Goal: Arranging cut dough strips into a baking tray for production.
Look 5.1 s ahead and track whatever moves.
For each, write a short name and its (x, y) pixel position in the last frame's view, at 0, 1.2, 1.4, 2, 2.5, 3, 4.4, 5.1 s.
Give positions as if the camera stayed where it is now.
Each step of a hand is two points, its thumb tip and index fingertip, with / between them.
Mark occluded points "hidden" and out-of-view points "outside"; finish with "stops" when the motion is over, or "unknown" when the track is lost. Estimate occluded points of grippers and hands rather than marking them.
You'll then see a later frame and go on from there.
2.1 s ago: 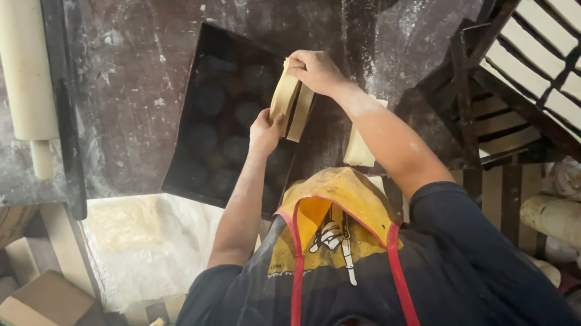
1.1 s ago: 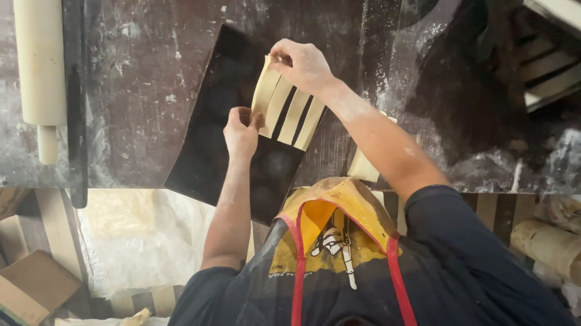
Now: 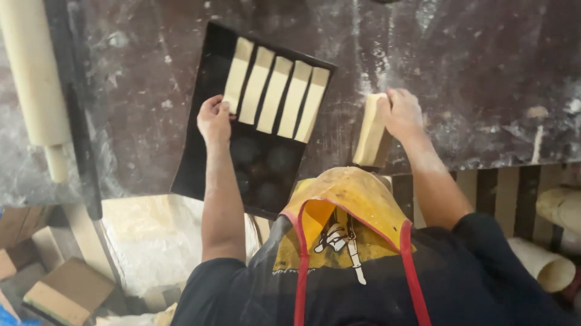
pale dough strip: (237, 75) (255, 71) stops
pale dough strip: (371, 127) (354, 124) (320, 85) (241, 73) (229, 71) (240, 53) stops
pale dough strip: hidden hidden hidden hidden hidden hidden (321, 121) (319, 143)
left hand: (224, 102)/(220, 96) (351, 159)/(351, 128) (315, 134)/(308, 110) (236, 107)/(237, 101) (222, 103)/(221, 103) (304, 134)/(301, 125) (286, 153)/(275, 129) (323, 165)/(313, 121)
right hand: (381, 96)/(386, 84) (352, 114)/(347, 103) (319, 71)/(314, 64) (243, 32)/(239, 27) (358, 77)/(356, 71) (354, 130)/(358, 104) (330, 96)/(333, 86) (322, 141)/(318, 123)

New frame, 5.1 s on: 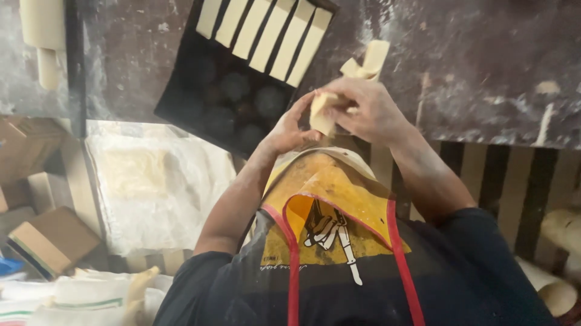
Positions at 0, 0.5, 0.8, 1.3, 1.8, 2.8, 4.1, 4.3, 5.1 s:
pale dough strip: hidden (304, 91) (313, 116) stops
pale dough strip: hidden hidden hidden (295, 96) (302, 107) stops
pale dough strip: hidden hidden hidden hidden (282, 88) (306, 75) stops
pale dough strip: (322, 113) (303, 85) (298, 92) (291, 88) (282, 88) (283, 77) (272, 82) stops
pale dough strip: (359, 69) (359, 69) (359, 69) (359, 69) (359, 69) (359, 69) outside (441, 12) outside
left hand: (324, 139)/(317, 91) (292, 112)/(288, 101) (299, 116)/(289, 89) (284, 116)/(279, 97) (281, 113)/(275, 98) (271, 110)/(260, 87) (306, 118)/(304, 102) (307, 121)/(306, 105) (317, 102)/(316, 85)
right hand: (326, 111)/(322, 91) (306, 69)/(312, 56) (296, 99)/(293, 90) (296, 69)/(300, 63) (291, 68)/(297, 60) (435, 43)/(439, 37) (413, 45)/(426, 44) (405, 61)/(417, 71) (417, 56)/(418, 37)

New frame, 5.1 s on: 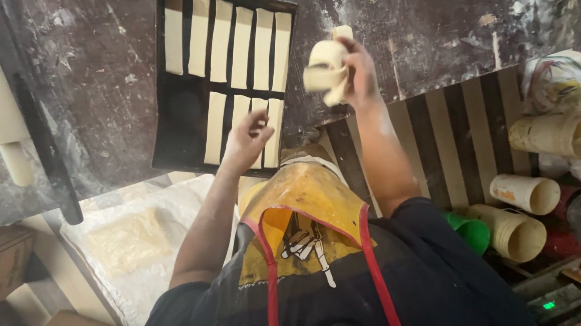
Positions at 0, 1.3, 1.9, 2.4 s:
pale dough strip: (325, 67) (260, 106) (263, 107) (185, 106)
left hand: (271, 130)/(266, 112) (253, 128)/(248, 121) (254, 131)/(250, 129) (172, 138)/(168, 138)
right hand: (351, 56)/(346, 37) (280, 93)/(269, 72) (277, 81)/(276, 75) (194, 70)/(195, 61)

